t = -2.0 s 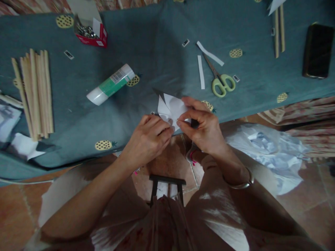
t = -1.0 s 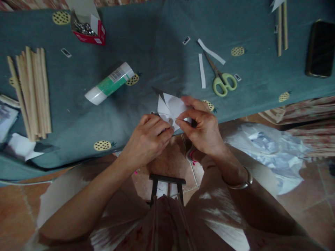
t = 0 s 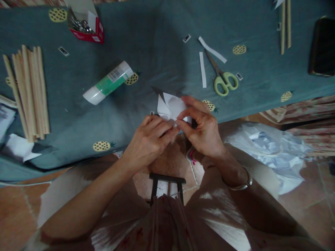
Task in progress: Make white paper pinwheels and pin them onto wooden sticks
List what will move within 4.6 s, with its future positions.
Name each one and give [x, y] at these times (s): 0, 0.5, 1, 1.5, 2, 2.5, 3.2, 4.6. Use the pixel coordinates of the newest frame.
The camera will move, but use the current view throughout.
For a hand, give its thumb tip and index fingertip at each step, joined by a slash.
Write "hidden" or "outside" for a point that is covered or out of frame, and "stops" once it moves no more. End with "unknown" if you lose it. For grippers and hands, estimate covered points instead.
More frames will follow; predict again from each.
left hand: [174, 135]/[179, 131] [174, 136]/[180, 134] [174, 136]/[179, 134] [174, 135]/[176, 134] [174, 132]/[178, 129] [157, 117]/[163, 115] [169, 126]/[170, 126] [171, 133]/[175, 129]
right hand: [179, 121]/[176, 121] [178, 120]/[175, 121] [179, 120]/[173, 120] [179, 127]/[168, 123] [186, 123]/[175, 112] [189, 116]/[181, 105] [193, 123]/[180, 115] [178, 117]/[174, 118]

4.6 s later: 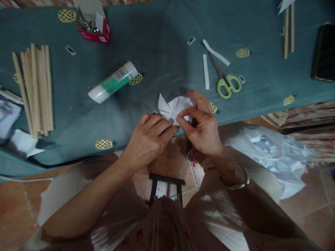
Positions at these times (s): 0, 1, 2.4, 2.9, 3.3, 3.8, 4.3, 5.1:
white paper pinwheel: [173, 113] [174, 113] [180, 111] [176, 111] [175, 111] [175, 113] stops
left hand: [173, 133]/[177, 129] [175, 134]/[177, 131] [170, 123]/[174, 121] [181, 131]/[181, 125] [177, 131]/[180, 129] [177, 130]/[177, 128] stops
right hand: [180, 117]/[176, 119] [179, 118]/[173, 115] [201, 115]/[188, 108] [195, 121]/[188, 115] [193, 122]/[187, 115] [183, 125]/[180, 124] [180, 121]/[178, 122] [179, 121]/[178, 123]

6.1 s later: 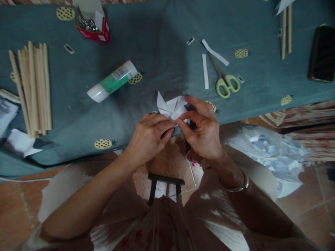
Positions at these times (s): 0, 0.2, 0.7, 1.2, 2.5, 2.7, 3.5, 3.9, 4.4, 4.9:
white paper pinwheel: [172, 112] [172, 112] [172, 112] [171, 112] [170, 110] [172, 105] [167, 110] [172, 113] [174, 115] [167, 106]
left hand: [173, 128]/[176, 128] [173, 128]/[176, 128] [173, 129]/[176, 128] [172, 128]/[175, 127] [153, 106]/[148, 100] [156, 107]/[154, 104] [172, 116]/[164, 106] [175, 120]/[166, 114] [177, 119]/[171, 121] [173, 108]/[168, 111]
right hand: [179, 120]/[176, 119] [178, 120]/[178, 121] [183, 121]/[169, 114] [179, 122]/[167, 114] [177, 121]/[168, 116] [178, 116]/[168, 111] [171, 132]/[166, 111] [178, 117]/[185, 95] [176, 118]/[185, 96] [184, 123]/[185, 116]

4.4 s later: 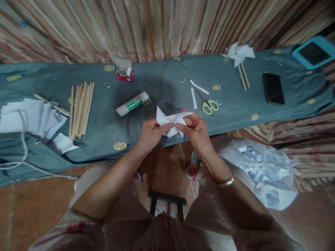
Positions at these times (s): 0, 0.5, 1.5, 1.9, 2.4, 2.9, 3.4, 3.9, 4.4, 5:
white paper pinwheel: [173, 123] [169, 117] [171, 118] [171, 118] [173, 120] [173, 120] [173, 120] [172, 119] [163, 116] [125, 100]
left hand: [176, 125]/[172, 127] [173, 117]/[170, 121] [173, 115]/[171, 121] [173, 117]/[171, 122] [173, 121]/[172, 121] [174, 121]/[172, 122] [175, 122]/[172, 121] [173, 120]/[171, 121] [167, 117]/[163, 120] [129, 101]/[126, 102]
right hand: [175, 124]/[181, 112] [179, 127]/[180, 122] [174, 130]/[174, 128] [176, 126]/[177, 128] [176, 125]/[177, 127] [177, 124]/[178, 126] [178, 123]/[178, 125] [178, 123]/[179, 125] [182, 114]/[180, 116] [164, 108]/[160, 109]

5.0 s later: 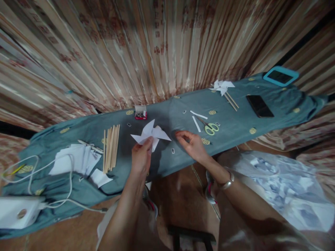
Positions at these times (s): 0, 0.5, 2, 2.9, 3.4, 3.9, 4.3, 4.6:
white paper pinwheel: [151, 137] [137, 134] [154, 133] [169, 132] [173, 135] [190, 140] [192, 139] [193, 139]
small metal thumbtack: hidden hidden hidden [185, 140] [196, 131] [192, 142] [195, 141] [196, 141]
left hand: [156, 138]/[151, 137] [140, 133]/[137, 135] [157, 133]/[153, 132] [172, 133]/[168, 132] [177, 135]/[173, 135] [194, 140]/[190, 142] [197, 141]/[192, 141] [198, 139]/[193, 140]
right hand: [177, 137]/[174, 137] [138, 113]/[137, 116] [183, 134]/[180, 135] [183, 138]/[184, 139] [195, 132]/[195, 133] [193, 144]/[194, 146] [196, 143]/[197, 144] [197, 142]/[198, 143]

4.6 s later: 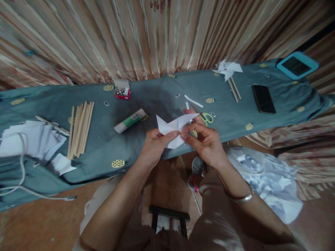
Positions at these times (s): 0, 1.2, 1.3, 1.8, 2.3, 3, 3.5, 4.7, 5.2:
left hand: [182, 132]/[178, 132] [181, 134]/[177, 133] [180, 134]/[177, 133] [180, 134]/[175, 135] [181, 133]/[176, 132] [180, 134]/[174, 136] [180, 135]/[174, 138] [178, 133]/[173, 132] [177, 133]/[171, 133]
right hand: [181, 135]/[182, 136] [181, 134]/[182, 135] [182, 134]/[182, 136] [181, 134]/[181, 135] [178, 133]/[180, 135] [177, 135]/[178, 130] [176, 136]/[181, 138] [176, 134]/[178, 134] [176, 134]/[179, 134]

